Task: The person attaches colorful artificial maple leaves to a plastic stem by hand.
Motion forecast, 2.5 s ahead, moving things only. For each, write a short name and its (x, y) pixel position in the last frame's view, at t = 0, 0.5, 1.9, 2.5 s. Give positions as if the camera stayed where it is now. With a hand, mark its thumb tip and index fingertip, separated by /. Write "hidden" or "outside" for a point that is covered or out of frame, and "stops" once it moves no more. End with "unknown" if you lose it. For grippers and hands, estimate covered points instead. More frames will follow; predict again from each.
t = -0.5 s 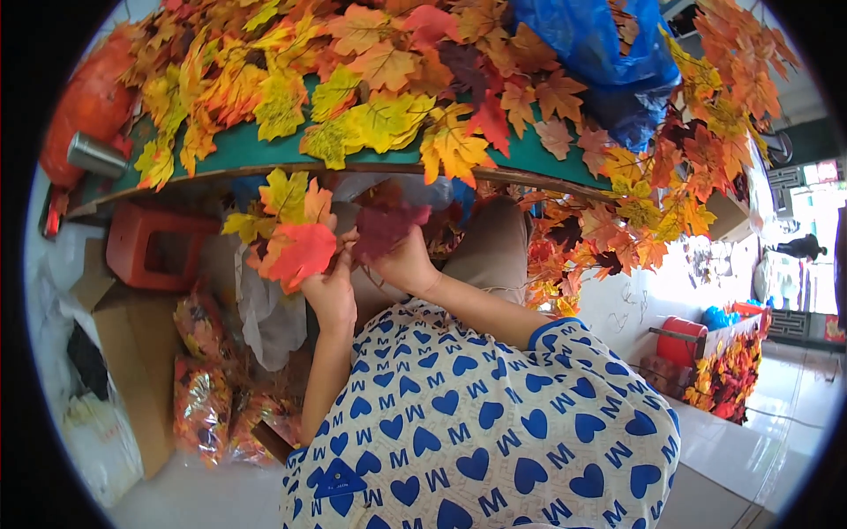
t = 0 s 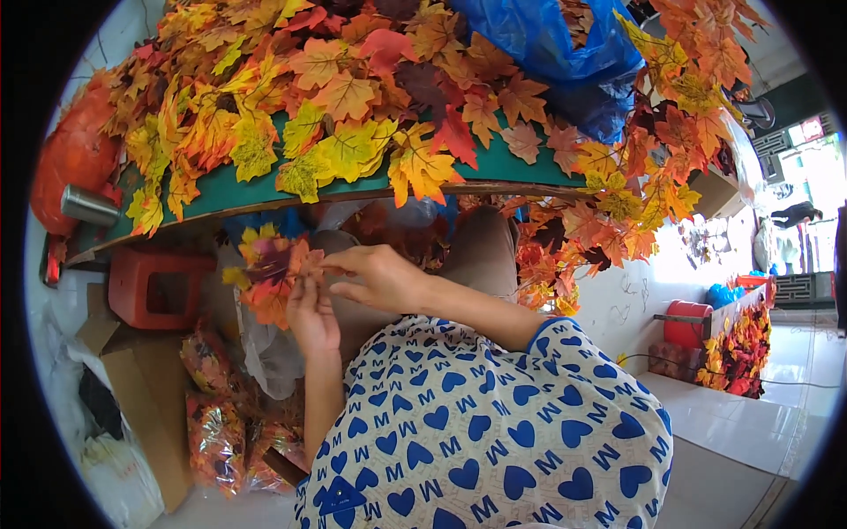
dark purple maple leaf: (270, 259) (271, 256) (290, 260) (318, 293)
small orange maple leaf: (523, 142) (523, 142) (373, 239) (362, 250)
left hand: (313, 277)/(308, 264) (321, 283)/(316, 255) (345, 277)/(330, 254) (335, 274)/(335, 267)
right hand: (339, 286)/(331, 268) (558, 146)/(554, 137) (353, 258)/(353, 248) (360, 273)/(351, 263)

